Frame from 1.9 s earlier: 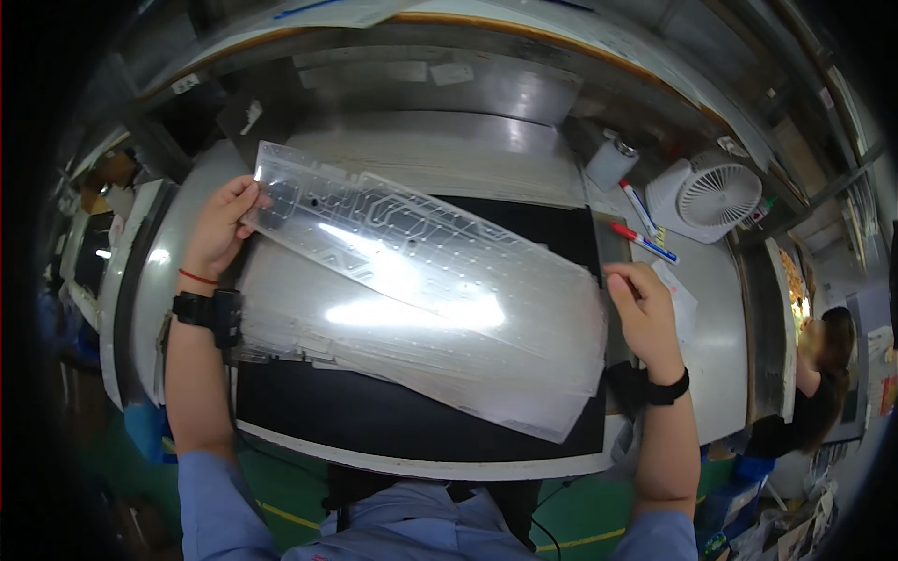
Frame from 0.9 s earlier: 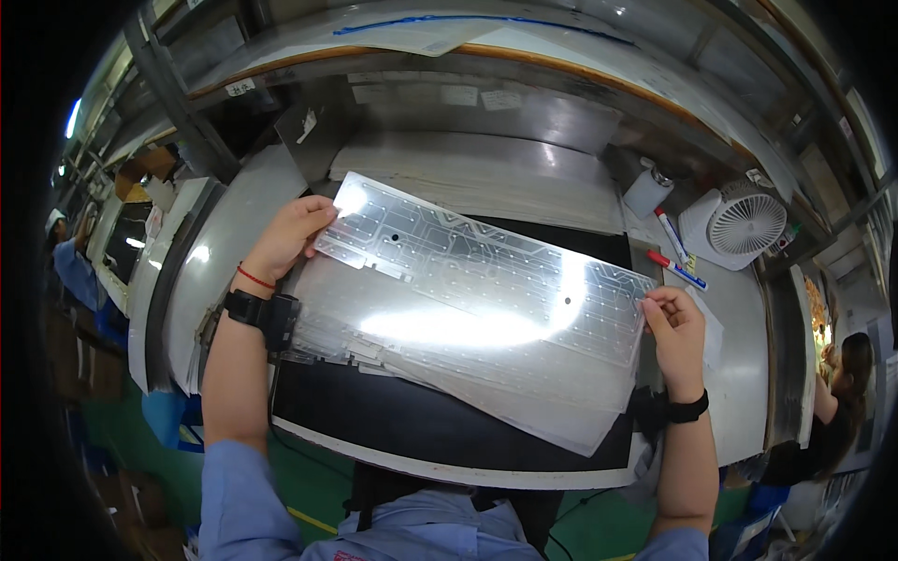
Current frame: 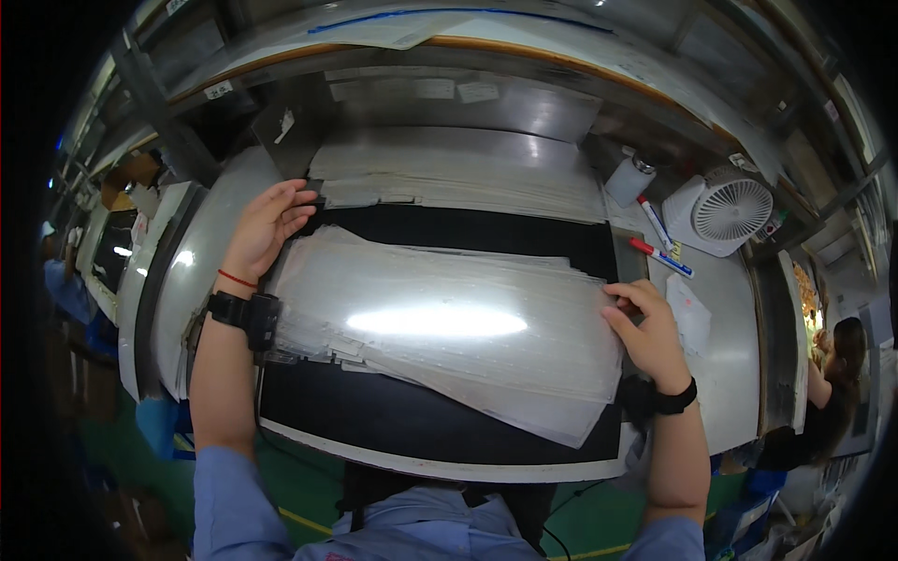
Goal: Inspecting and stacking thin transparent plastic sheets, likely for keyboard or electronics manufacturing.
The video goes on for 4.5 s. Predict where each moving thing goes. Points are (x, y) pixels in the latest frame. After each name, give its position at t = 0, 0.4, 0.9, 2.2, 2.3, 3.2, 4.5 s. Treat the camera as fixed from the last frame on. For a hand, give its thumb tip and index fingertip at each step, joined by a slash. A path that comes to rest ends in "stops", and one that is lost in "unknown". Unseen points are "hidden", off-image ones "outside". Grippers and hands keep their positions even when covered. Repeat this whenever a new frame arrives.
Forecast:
transparent keyboard circuit sheet: (449, 306) (443, 308) (458, 306) (492, 317) (495, 315) (475, 285) (476, 294)
left hand: (288, 189)/(304, 184) (292, 191)/(309, 187) (314, 208)/(332, 207) (428, 364)/(453, 336) (432, 368)/(456, 337) (331, 221)/(340, 220) (345, 243)/(347, 218)
right hand: (605, 317)/(609, 294) (607, 322)/(612, 300) (637, 287)/(634, 280) (622, 311)/(625, 302) (604, 326)/(605, 318) (640, 288)/(639, 278) (646, 284)/(645, 274)

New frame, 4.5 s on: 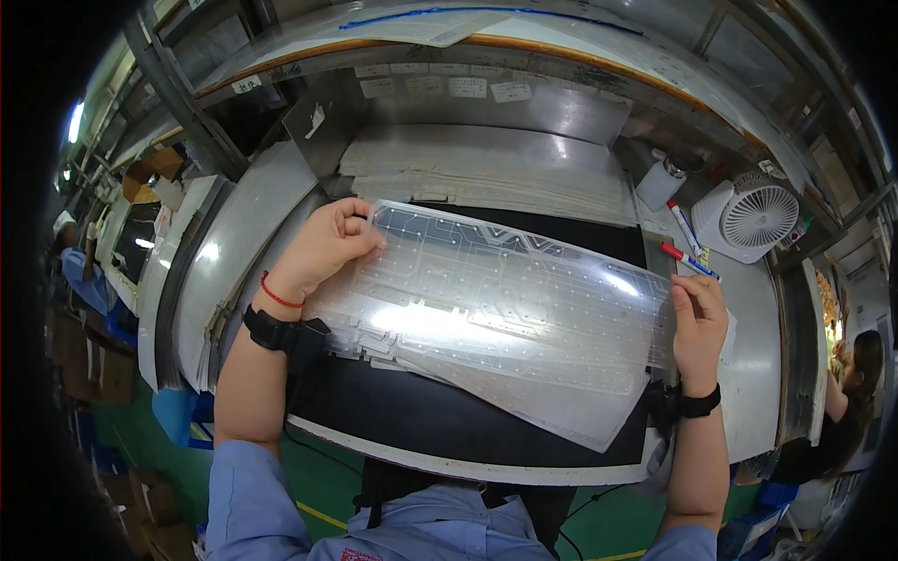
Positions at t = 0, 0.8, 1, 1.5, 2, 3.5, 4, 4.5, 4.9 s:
transparent keyboard circuit sheet: (508, 295) (507, 295) (507, 295) (506, 294) (505, 287) (505, 290) (504, 292) (505, 289) (513, 269)
left hand: (378, 240)/(379, 215) (374, 234)/(375, 209) (373, 230)/(374, 208) (372, 218)/(382, 209) (371, 220)/(374, 205) (364, 219)/(371, 203) (379, 236)/(378, 209) (368, 222)/(374, 205) (362, 207)/(373, 213)

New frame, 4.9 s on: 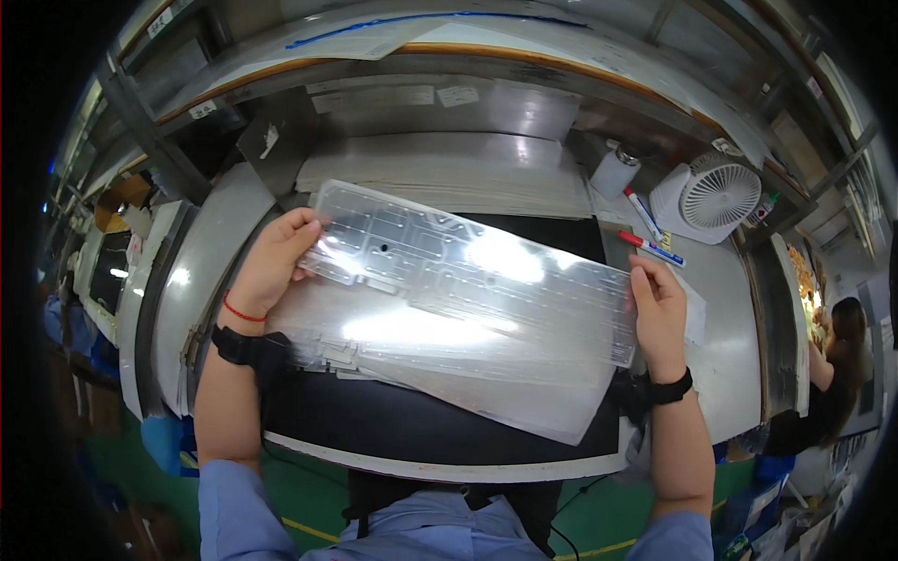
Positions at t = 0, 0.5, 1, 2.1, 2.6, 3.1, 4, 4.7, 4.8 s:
transparent keyboard circuit sheet: (470, 271) (435, 179) (443, 175) stops
transparent keyboard circuit sheet: hidden (441, 311) (441, 311) (462, 298) (479, 319) (494, 328) stops
left hand: (317, 222)/(329, 227) (272, 196)/(291, 189) (283, 199)/(302, 196) (321, 236)/(340, 233) (416, 391)/(428, 355) (452, 405)/(465, 389) unknown
right hand: (637, 273)/(635, 257) (632, 277)/(628, 257) (602, 299)/(601, 268) (655, 271)/(651, 259) (651, 275)/(649, 266) (524, 420)/(512, 379) (526, 426)/(519, 377) unknown

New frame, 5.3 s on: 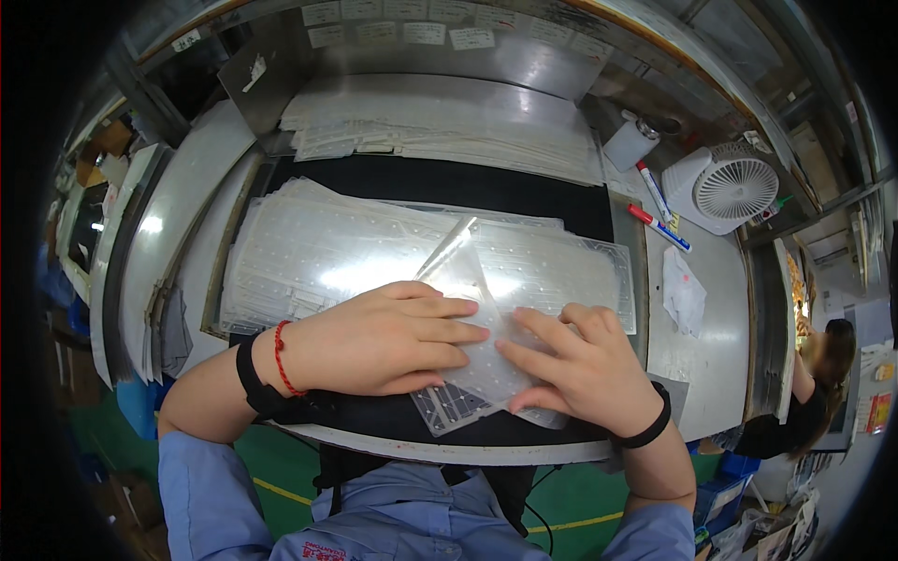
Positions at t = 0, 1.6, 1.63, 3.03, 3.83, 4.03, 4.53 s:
transparent keyboard circuit sheet: (485, 295) (481, 292) (482, 292) (460, 270) (442, 173) (445, 119) (445, 119)
left hand: (437, 381)/(461, 361) (438, 378)/(454, 360) (438, 378)/(454, 360) (289, 212)/(318, 196) (251, 136)/(271, 132) (236, 126)/(259, 120) (278, 149)/(293, 141)
right hand: (519, 408)/(515, 350) (534, 390)/(546, 357) (530, 390)/(539, 356) (654, 250)/(664, 269) (649, 254)/(651, 240) (615, 282)/(619, 252) (611, 282)/(619, 254)

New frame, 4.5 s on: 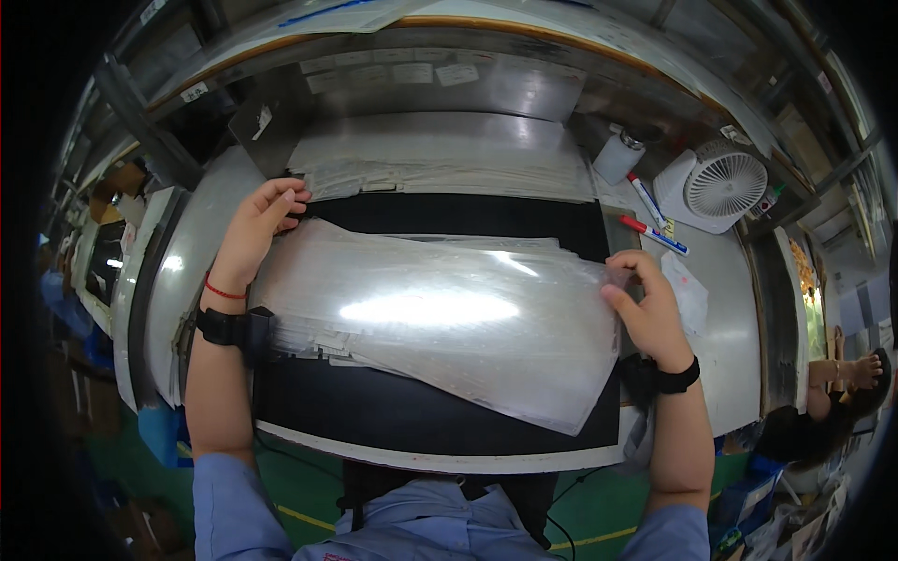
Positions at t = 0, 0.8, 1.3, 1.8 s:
transparent keyboard circuit sheet: (442, 297) (467, 253) (483, 257) (488, 267)
left hand: (289, 193)/(302, 184) (291, 192)/(318, 197) (323, 255)/(373, 241) (378, 303)/(406, 261)
right hand: (608, 292)/(613, 265) (649, 260)/(650, 245) (644, 261)/(644, 241) (648, 261)/(651, 239)

